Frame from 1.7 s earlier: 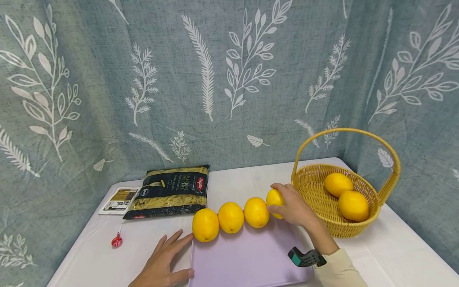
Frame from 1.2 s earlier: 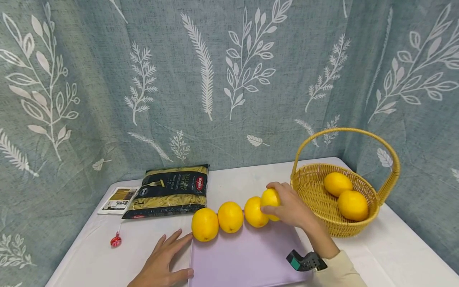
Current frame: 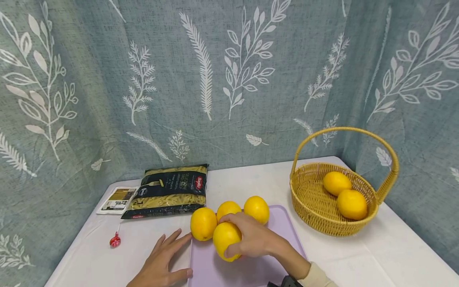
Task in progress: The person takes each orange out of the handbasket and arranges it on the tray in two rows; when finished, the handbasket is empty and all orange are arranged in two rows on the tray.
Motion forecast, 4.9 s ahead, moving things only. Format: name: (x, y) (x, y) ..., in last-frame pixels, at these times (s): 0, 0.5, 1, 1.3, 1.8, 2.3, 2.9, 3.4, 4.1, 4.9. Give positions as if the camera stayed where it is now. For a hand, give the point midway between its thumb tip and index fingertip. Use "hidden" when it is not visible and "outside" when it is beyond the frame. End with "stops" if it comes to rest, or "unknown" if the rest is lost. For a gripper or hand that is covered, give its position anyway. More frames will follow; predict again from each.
orange: (228, 242) (216, 259) (206, 261) stops
right hand: (214, 235) (201, 251) (198, 252) (198, 250) (200, 250) (208, 235) (240, 197) (278, 175) (318, 171) (329, 188)

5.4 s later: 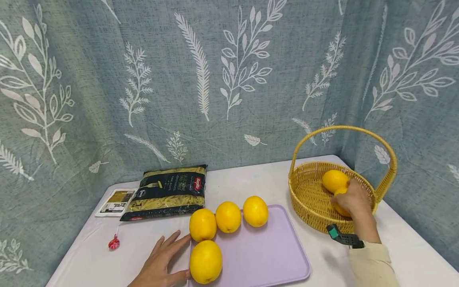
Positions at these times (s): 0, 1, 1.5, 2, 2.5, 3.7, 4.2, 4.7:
orange: (347, 203) (339, 181) (331, 175) (310, 175) (291, 182) (246, 222) (241, 244) (237, 252)
right hand: (329, 190) (324, 168) (314, 163) (294, 162) (275, 170) (229, 207) (224, 232) (219, 240)

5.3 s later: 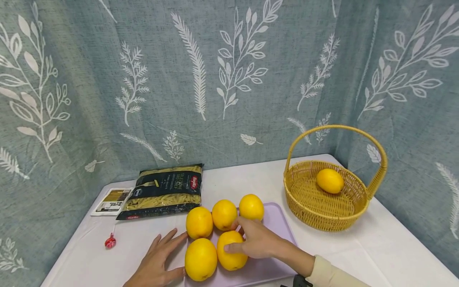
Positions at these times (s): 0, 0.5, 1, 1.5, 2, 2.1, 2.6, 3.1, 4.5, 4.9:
orange: (329, 181) (329, 181) (329, 181) (329, 181) (329, 181) (329, 181) (329, 181) (328, 182) (321, 183) (312, 179)
right hand: (219, 237) (222, 234) (241, 207) (276, 172) (302, 159) (306, 159) (313, 165) (311, 173) (304, 176) (296, 172)

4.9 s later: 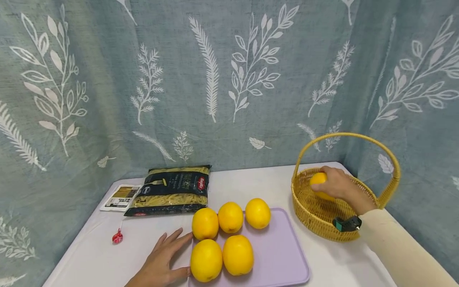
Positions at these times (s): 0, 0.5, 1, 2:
orange: (323, 186) (315, 186) (302, 194) (276, 231)
right hand: (304, 178) (297, 177) (283, 185) (258, 219)

